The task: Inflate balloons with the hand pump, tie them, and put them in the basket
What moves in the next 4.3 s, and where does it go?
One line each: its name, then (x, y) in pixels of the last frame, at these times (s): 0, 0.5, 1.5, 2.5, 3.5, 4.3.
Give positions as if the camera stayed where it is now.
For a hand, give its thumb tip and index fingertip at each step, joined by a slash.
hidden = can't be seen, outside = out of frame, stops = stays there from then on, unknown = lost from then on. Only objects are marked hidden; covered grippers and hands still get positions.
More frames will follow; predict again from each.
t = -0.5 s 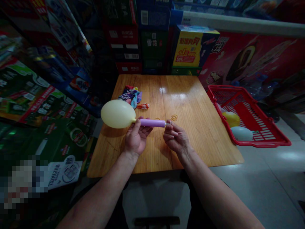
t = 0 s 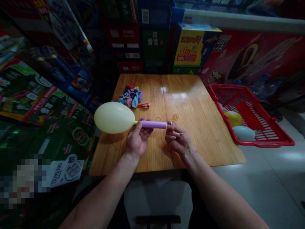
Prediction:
pale yellow balloon: (114, 118) (113, 115) (104, 107) (95, 110) (105, 106) (109, 114)
purple hand pump: (154, 125) (154, 124) (149, 118) (142, 117) (152, 126) (151, 133)
left hand: (141, 121)/(143, 119) (140, 119)/(143, 117) (133, 115)/(136, 113) (128, 114)/(132, 112) (134, 117)/(136, 116) (133, 129)/(135, 127)
right hand: (170, 125)/(170, 123) (170, 124)/(171, 122) (175, 120)/(176, 118) (177, 121)/(178, 119) (160, 128)/(161, 136) (147, 144)/(146, 136)

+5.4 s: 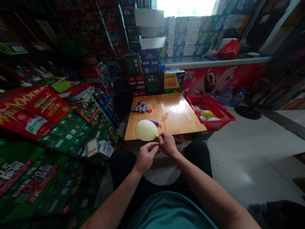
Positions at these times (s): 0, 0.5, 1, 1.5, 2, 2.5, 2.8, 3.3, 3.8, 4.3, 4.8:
pale yellow balloon: (146, 130) (155, 145) (154, 153) (149, 145) (146, 141) (147, 139) (151, 138) (153, 144) (152, 146) (150, 142) (149, 142)
yellow rubber band: hidden hidden hidden hidden hidden (163, 117) (160, 117) (154, 129) (153, 130) stops
left hand: (160, 148)/(159, 145) (160, 145)/(163, 137) (158, 143)/(158, 136) (153, 137)/(155, 138) (149, 132)/(149, 134) (148, 130)/(150, 131) (150, 127)/(151, 129) (153, 130)/(154, 131) (153, 131)/(153, 131) (149, 129)/(148, 129) (148, 131)/(147, 130)
right hand: (160, 137)/(159, 138) (159, 141)/(161, 146) (157, 140)/(157, 143) (154, 139)/(156, 141) (164, 118)/(163, 119) (163, 116)/(163, 118) (159, 116)/(161, 119) (153, 127)/(156, 131) (152, 125)/(155, 129) (152, 133)/(156, 134) (155, 133)/(158, 134)

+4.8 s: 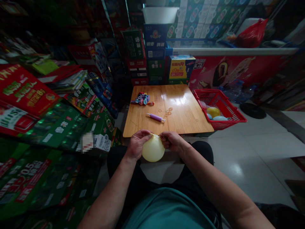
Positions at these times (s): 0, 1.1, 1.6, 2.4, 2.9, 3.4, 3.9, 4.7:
pale yellow balloon: (153, 149) (149, 157) (149, 157) (152, 148) (152, 148) (151, 145) (151, 153) (151, 149)
left hand: (152, 136)/(151, 134) (154, 138)/(152, 137) (150, 137)/(149, 139) (152, 137)/(152, 137) (153, 135)/(154, 135) (159, 141)/(160, 141) (156, 138)/(156, 138) (157, 139)/(157, 140)
right hand: (160, 137)/(164, 138) (154, 134)/(156, 138) (157, 136)/(161, 139) (155, 136)/(155, 138) (154, 138)/(157, 141) (157, 137)/(160, 140) (155, 136)/(158, 141) (156, 137)/(157, 139)

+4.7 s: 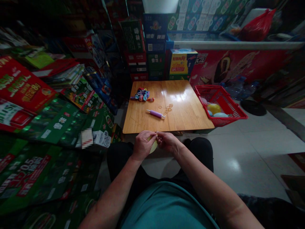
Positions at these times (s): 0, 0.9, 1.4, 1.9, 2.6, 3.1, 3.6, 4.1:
pale yellow balloon: (151, 145) (155, 150) (155, 155) (153, 149) (176, 123) (200, 110) (214, 98) (208, 103)
left hand: (157, 136)/(158, 136) (154, 139)/(156, 135) (156, 138)/(155, 138) (157, 133)/(155, 129) (183, 116)/(179, 113) (213, 102)/(209, 96) (222, 93)/(220, 87) (212, 105)/(213, 100)
right hand: (156, 134)/(157, 136) (153, 135)/(154, 139) (157, 134)/(158, 139) (161, 134)/(161, 136) (199, 118)/(199, 119) (221, 109)/(221, 110) (228, 102)/(229, 102) (223, 106)/(224, 106)

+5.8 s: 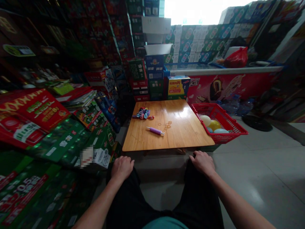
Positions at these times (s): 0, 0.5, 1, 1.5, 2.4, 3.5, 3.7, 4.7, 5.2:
purple hand pump: (155, 131) (155, 131) (155, 131) (155, 131) (152, 130) (163, 124) stops
light blue balloon: hidden (145, 115) (145, 115) (144, 114) (143, 121) (155, 125) stops
left hand: (133, 160)/(131, 164) (147, 137)/(144, 143) (149, 122)/(148, 126) (142, 120)/(142, 123) (145, 119)/(146, 121) (154, 120)/(153, 123) (155, 122)/(155, 126) (156, 124)/(156, 126) (157, 124)/(156, 127)
right hand: (191, 156)/(194, 156) (188, 154)/(191, 154) (167, 134)/(167, 135) (143, 119)/(143, 119) (153, 130)/(153, 129) (156, 124)/(158, 126) stops

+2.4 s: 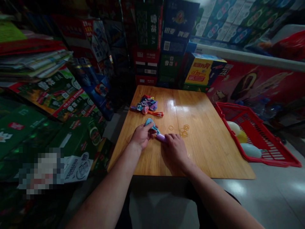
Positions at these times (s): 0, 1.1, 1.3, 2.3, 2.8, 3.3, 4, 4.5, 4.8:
purple hand pump: (162, 138) (180, 132) (181, 132) (182, 131) (178, 133) (182, 133) (180, 132) (175, 131) (171, 137)
light blue balloon: (150, 123) (169, 132) (170, 133) (172, 137) (172, 135) (173, 138) (168, 131) (164, 129) (152, 122)
left hand: (155, 123)/(155, 125) (169, 126)/(166, 129) (171, 129)/(169, 135) (173, 135)/(172, 138) (174, 135)/(172, 138) (175, 136)/(171, 140) (173, 130)/(173, 134) (166, 127)/(166, 129) (153, 120)/(154, 121)
right hand: (165, 143)/(165, 140) (173, 134)/(174, 136) (175, 134)/(175, 136) (175, 136)/(176, 139) (174, 137)/(173, 138) (176, 137)/(176, 139) (175, 135)/(175, 137) (174, 135)/(174, 136) (174, 142)/(174, 138)

